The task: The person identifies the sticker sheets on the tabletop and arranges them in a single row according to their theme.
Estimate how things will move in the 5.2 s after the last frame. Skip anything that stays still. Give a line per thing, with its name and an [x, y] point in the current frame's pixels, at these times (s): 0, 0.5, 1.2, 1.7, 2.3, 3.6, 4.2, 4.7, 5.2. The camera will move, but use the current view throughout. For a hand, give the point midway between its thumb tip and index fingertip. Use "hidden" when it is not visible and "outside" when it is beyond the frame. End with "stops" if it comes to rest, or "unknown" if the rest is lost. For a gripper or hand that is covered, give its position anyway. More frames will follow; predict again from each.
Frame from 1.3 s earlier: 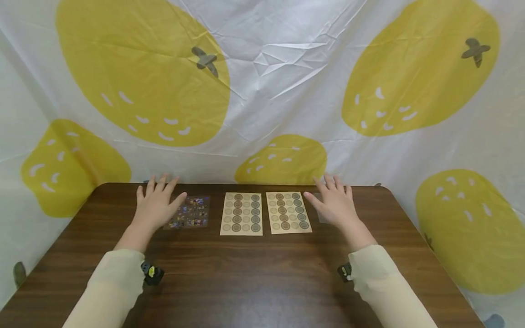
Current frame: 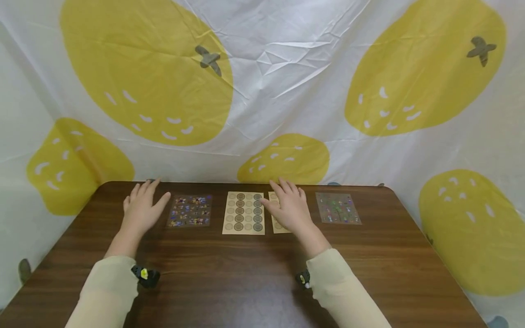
left hand: [173, 183] [169, 188] [170, 193] [175, 199] [180, 201] [184, 205] stops
right hand: [268, 188] [255, 192] [233, 200] [222, 205] [216, 205] [210, 208] [209, 209] [209, 210] [213, 207]

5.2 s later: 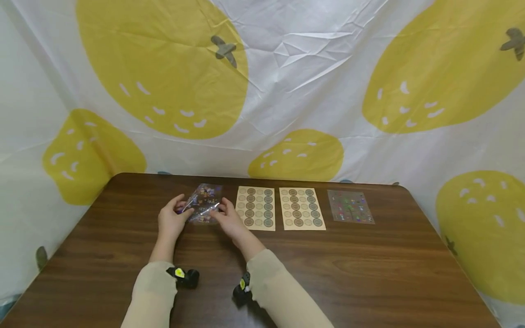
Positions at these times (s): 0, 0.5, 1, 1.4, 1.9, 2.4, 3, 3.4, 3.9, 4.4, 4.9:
clear sticker sheet with orange and blue cartoon characters: [203, 202] [204, 209] [203, 210] [202, 211] [200, 214] [199, 219] [198, 234] [197, 244] [192, 257] [186, 265] [182, 271]
left hand: [195, 199] [193, 200] [193, 201] [191, 201] [189, 203] [188, 208] [185, 223] [187, 228] [180, 241] [176, 248] [175, 256]
right hand: [223, 202] [224, 205] [225, 207] [225, 207] [226, 209] [226, 216] [226, 228] [227, 238] [222, 249] [217, 257] [213, 263]

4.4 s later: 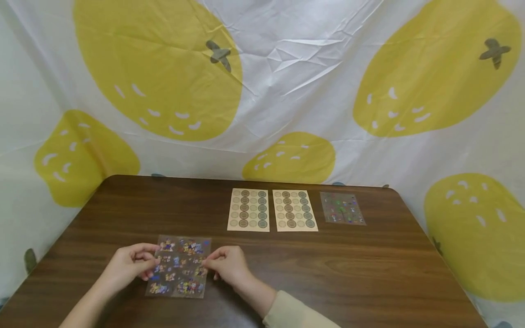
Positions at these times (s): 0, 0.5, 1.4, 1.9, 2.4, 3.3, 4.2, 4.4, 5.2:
clear sticker sheet with orange and blue cartoon characters: [179, 266] [175, 272] stops
left hand: [170, 249] [168, 257] [168, 256] [168, 255] [167, 254] [168, 252] [176, 243] [182, 238] [212, 228]
right hand: [210, 258] [206, 264] [206, 266] [207, 266] [208, 266] [207, 266] [215, 259] [220, 255] [246, 240]

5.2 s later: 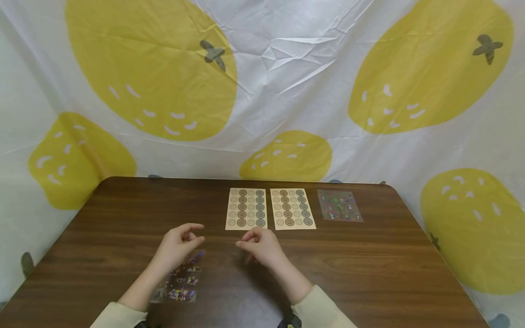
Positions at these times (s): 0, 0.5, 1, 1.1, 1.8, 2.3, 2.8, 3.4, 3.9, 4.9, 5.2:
left hand: [210, 228] [228, 223] [242, 221] [246, 220] [269, 215] [282, 215] [294, 214] [306, 210] [315, 210] [323, 207] [324, 207]
right hand: [244, 239] [266, 230] [284, 223] [288, 222] [316, 218] [334, 216] [349, 215] [357, 213] [360, 210] [357, 204] [357, 203]

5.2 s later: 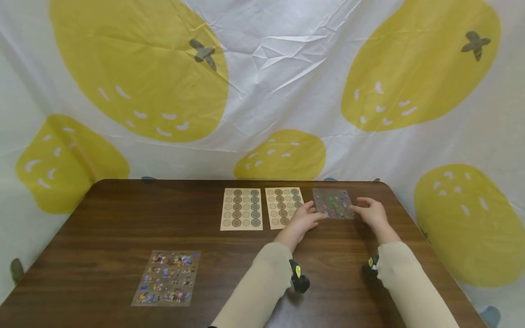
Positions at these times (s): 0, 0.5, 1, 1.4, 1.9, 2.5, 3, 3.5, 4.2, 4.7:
right hand: [352, 200] [350, 201] [347, 203] [345, 204] [345, 205] [344, 208] [344, 208] [348, 205] stops

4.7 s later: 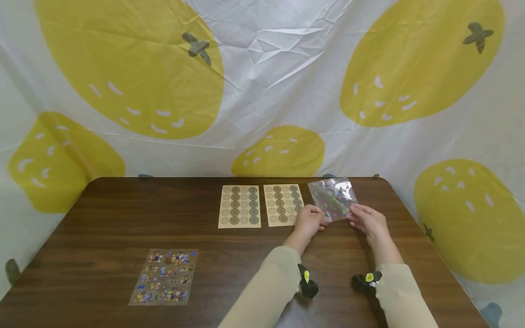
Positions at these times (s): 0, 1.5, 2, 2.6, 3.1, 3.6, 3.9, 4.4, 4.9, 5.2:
clear sticker sheet with green and pink designs: [333, 200] [334, 198] [328, 202] [321, 204] [308, 207] [294, 216] [285, 222] [272, 233] [256, 244] [248, 251]
left hand: [323, 211] [314, 204] [307, 208] [300, 211] [288, 218] [274, 227] [266, 234] [253, 243] [239, 253] [232, 257]
right hand: [349, 204] [347, 211] [342, 216] [335, 220] [327, 224] [314, 232] [307, 237] [295, 248] [281, 258] [273, 266]

